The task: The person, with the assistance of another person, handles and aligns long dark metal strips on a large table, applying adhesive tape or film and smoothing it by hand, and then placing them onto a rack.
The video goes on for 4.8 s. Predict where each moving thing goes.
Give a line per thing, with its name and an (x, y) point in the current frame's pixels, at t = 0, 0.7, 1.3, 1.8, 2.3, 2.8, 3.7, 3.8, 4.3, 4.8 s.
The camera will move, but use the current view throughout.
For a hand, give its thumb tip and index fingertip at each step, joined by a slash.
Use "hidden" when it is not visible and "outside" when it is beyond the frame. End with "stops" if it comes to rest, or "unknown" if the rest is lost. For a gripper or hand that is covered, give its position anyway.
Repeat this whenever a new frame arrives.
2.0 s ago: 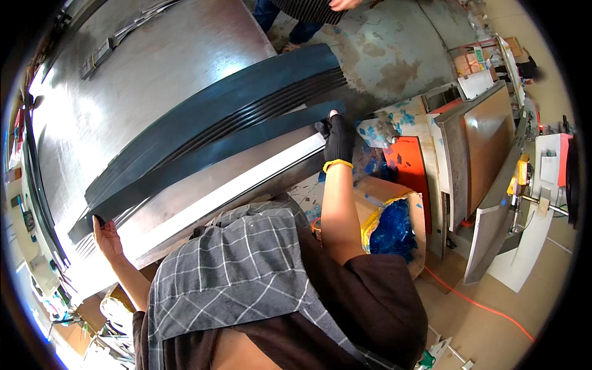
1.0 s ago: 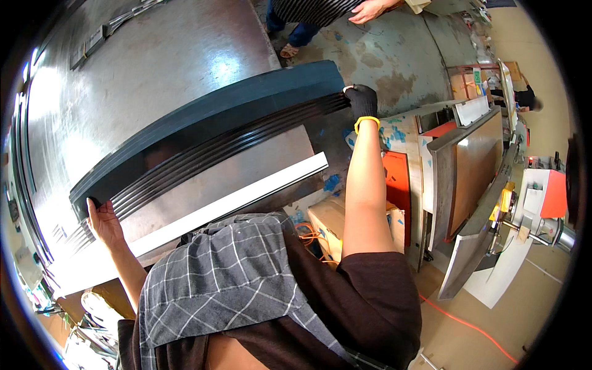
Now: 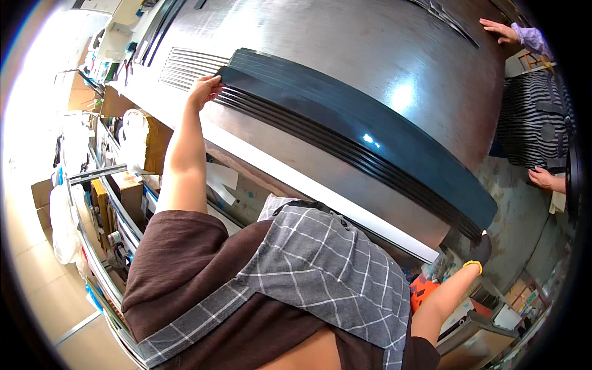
long dark glossy strip: (368, 141) (348, 120) (348, 120) (348, 120) (348, 120) hidden hidden hidden hidden hidden
long dark glossy strip: hidden hidden hidden hidden (360, 177) (314, 164) (298, 158) (299, 159) (279, 144) (336, 147)
white backing film strip: (319, 192) (319, 192) (319, 192) (283, 136) (289, 138) (207, 99) hidden hidden hidden hidden
left hand: (221, 76)/(221, 82) (209, 72)/(204, 75) (336, 209)/(361, 201) (336, 202)/(361, 195) (322, 180)/(341, 185) (126, 95)/(129, 95) (223, 121)/(225, 115) (224, 119)/(225, 114) (193, 134)/(226, 106) (319, 120)/(329, 116)
right hand: (487, 233)/(483, 230) (467, 231)/(474, 227) (397, 217)/(408, 211) (402, 208)/(410, 209) (363, 185)/(370, 189) (392, 214)/(415, 228) (266, 166)/(276, 145) (265, 166)/(276, 145) (265, 134)/(267, 130) (288, 190)/(308, 182)

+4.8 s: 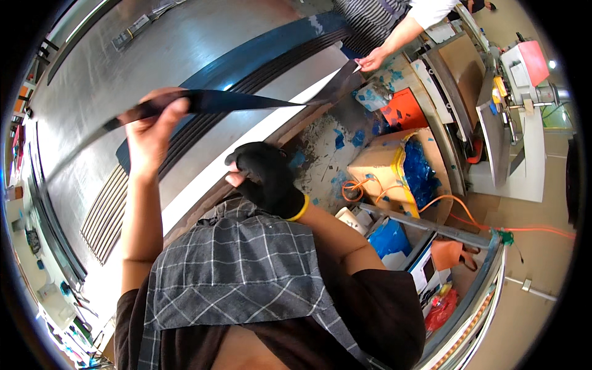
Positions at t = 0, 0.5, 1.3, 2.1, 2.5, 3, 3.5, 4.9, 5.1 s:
long dark glossy strip: (208, 101) (221, 100) (236, 77) (255, 70) (252, 80) (251, 83) (232, 97) stops
left hand: (176, 105)/(178, 97) (99, 188)/(101, 180) (113, 198)/(115, 193) (155, 140)/(157, 135) (149, 159)/(151, 149) (150, 161)/(153, 151) (146, 167)/(149, 164) (132, 214)/(121, 232) (131, 210)/(117, 224)
right hand: (235, 173)/(234, 149) (311, 55)/(307, 59) (335, 15)/(334, 19) (354, 22)/(353, 23) (348, 30)/(350, 34) (347, 33)/(351, 37) (350, 37)/(348, 37) (360, 30)/(357, 33) (362, 34)/(365, 36)

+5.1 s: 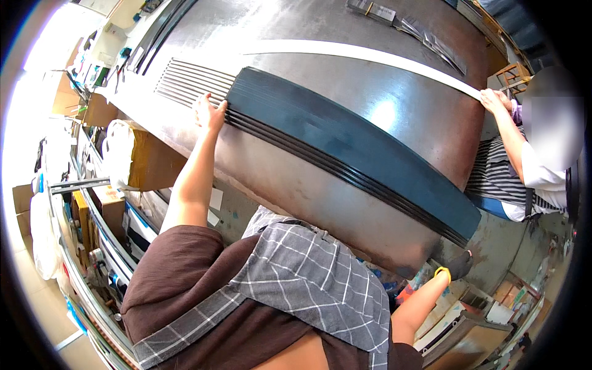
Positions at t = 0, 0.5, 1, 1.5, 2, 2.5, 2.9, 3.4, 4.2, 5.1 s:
left hand: (225, 103)/(208, 94) (236, 102)/(232, 90) (234, 97)/(232, 87) (243, 89)/(246, 82) (252, 95)/(254, 88) (251, 98)/(252, 89) (220, 48)/(230, 51) (222, 38)/(235, 44) (216, 60)/(225, 60) (258, 75)/(271, 76)
right hand: (469, 251)/(468, 253) (385, 238)/(386, 235) (325, 193)/(329, 189) (304, 175)/(309, 175) (303, 167)/(309, 166) (302, 169)/(304, 165) (295, 162)/(297, 160) (292, 160)/(294, 159) (285, 159)/(289, 158) (284, 158)/(288, 158)

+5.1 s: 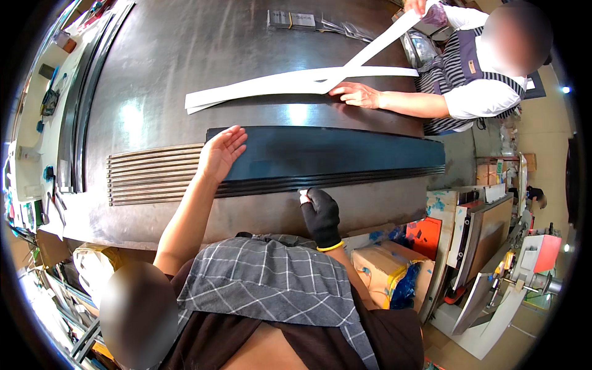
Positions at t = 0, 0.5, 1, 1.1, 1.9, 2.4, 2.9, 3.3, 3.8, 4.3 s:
long dark glossy strip: hidden (339, 68) (305, 114) (297, 134) (332, 155) (374, 158) (377, 159) (376, 160) (350, 162) (340, 167)
left hand: (227, 133)/(237, 128) (273, 92)/(272, 72) (276, 99)/(274, 90) (244, 110)/(240, 98) (162, 157)/(166, 156) (240, 146)/(241, 142) (292, 166)/(294, 162) (288, 171)/(289, 167) (255, 168)/(255, 165) (196, 182)/(193, 187)
right hand: (304, 197)/(306, 196) (309, 197)/(309, 194) (307, 169)/(301, 164) (313, 148)/(303, 141) (418, 163)/(415, 166) (440, 172)/(439, 171) (438, 164)/(437, 167) (437, 166)/(436, 169) (433, 172)/(432, 165) (442, 166)/(439, 167)

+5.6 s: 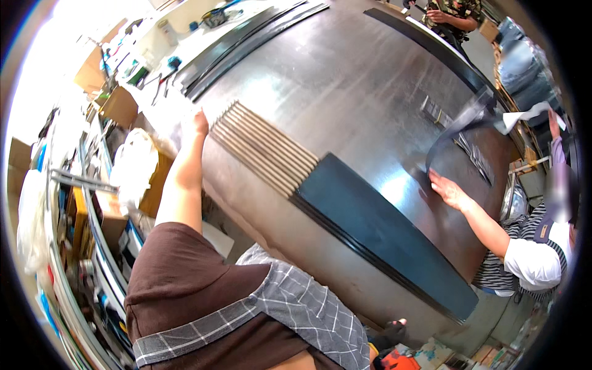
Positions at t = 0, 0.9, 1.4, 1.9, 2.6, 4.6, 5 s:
long dark glossy strip: hidden (226, 40) (218, 1) (350, 217) (361, 290) (417, 329) (386, 312)
white backing film strip: hidden hidden outside (350, 217) (361, 289) (386, 331) (342, 275)
left hand: (201, 115)/(201, 112) (197, 90)/(203, 83) (175, 56)/(183, 43) (219, 131)/(224, 124) (253, 201)/(262, 193) (389, 330)/(401, 333) (329, 273)/(333, 269)
right hand: (401, 317)/(397, 318) (330, 271)/(324, 277) (303, 186)/(306, 179) (456, 276)/(471, 221) (405, 336)/(400, 327) (398, 337)/(402, 335) (405, 326)/(422, 329)

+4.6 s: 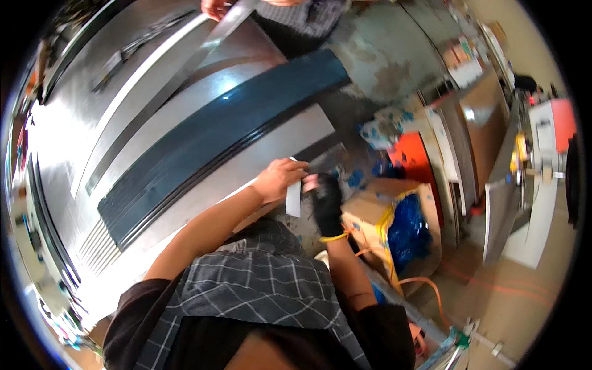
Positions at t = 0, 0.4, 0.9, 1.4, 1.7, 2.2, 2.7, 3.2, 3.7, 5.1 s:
long dark glossy strip: (314, 151) (275, 180) (175, 234) (176, 254) (172, 268) (186, 195) (230, 155) (243, 129) (242, 133) (214, 163)
white backing film strip: (292, 192) (188, 228) (130, 335) hidden hidden hidden hidden hidden hidden hidden
left hand: (295, 188)/(308, 174) (180, 241)/(184, 232) (136, 323)/(136, 321) (166, 295)/(171, 285) (157, 266)/(155, 252) (113, 226)/(114, 223) (123, 217)/(126, 215) (131, 203)/(134, 197) (133, 213)/(136, 206) (125, 240)/(126, 244)
right hand: (311, 180)/(313, 173) (303, 165)/(319, 144) (176, 260)/(157, 241) (159, 264)/(155, 264) (136, 282)/(128, 278) (269, 173)/(264, 175) (354, 110)/(352, 112) (360, 80)/(362, 84) (356, 82)/(356, 86) (369, 79)/(365, 83)

